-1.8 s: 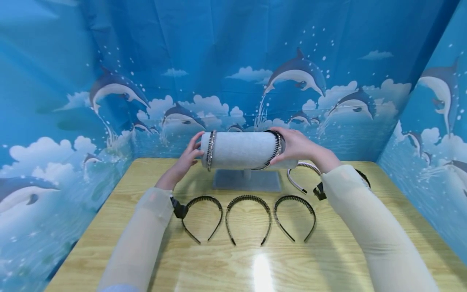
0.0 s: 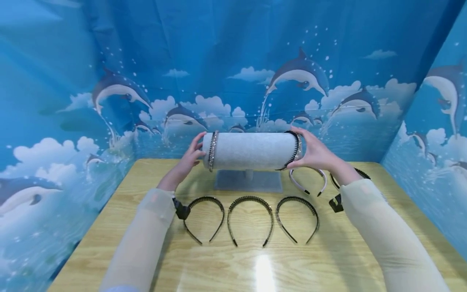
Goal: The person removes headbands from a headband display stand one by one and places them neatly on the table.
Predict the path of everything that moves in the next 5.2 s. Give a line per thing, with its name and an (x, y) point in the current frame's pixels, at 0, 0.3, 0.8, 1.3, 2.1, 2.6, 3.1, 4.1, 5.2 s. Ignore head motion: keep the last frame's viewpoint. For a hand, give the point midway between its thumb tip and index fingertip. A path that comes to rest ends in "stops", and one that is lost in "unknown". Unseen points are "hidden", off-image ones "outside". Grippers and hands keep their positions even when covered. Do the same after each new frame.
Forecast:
black toothed rhinestone headband: (297, 150) (300, 150) (307, 150) (311, 160) (352, 188) (357, 204) (355, 214) (351, 224) (349, 230)
right hand: (289, 146) (292, 146) (299, 147) (314, 157) (358, 186) (349, 196) (338, 206) (330, 217) (354, 218)

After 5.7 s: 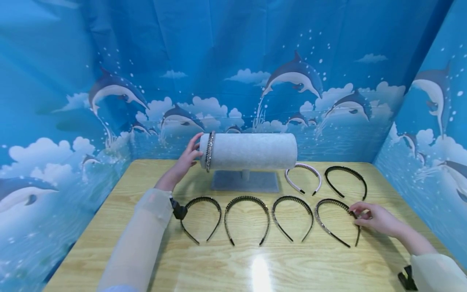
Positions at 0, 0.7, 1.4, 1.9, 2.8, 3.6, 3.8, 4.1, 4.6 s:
black toothed rhinestone headband: (210, 152) (210, 152) (210, 152) (210, 152) (210, 150) (213, 150) (220, 149) (230, 149) (247, 149)
right hand: (352, 218) (351, 211) (292, 155) (238, 141) (207, 144) (209, 146) (214, 147) (224, 146) (242, 147)

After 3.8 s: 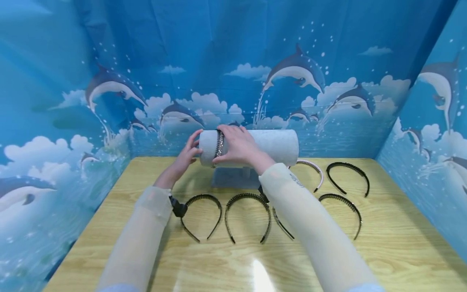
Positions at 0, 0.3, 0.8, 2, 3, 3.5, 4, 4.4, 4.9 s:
black toothed rhinestone headband: (220, 147) (230, 147) (248, 147) (291, 147) (293, 147) (303, 147) (307, 155) (324, 169) (359, 190)
right hand: (213, 144) (224, 144) (242, 144) (285, 144) (286, 144) (297, 146) (308, 153) (332, 167) (367, 186)

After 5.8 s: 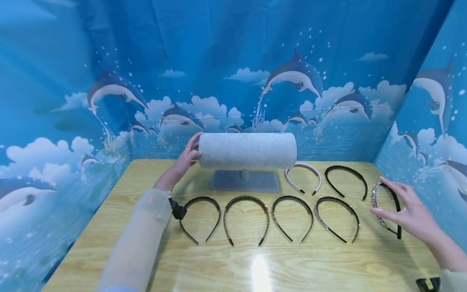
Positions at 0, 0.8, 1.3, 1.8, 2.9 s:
black toothed rhinestone headband: (387, 208) (388, 217) (386, 220) stops
right hand: (377, 192) (371, 203) (367, 207) (371, 210) (362, 221)

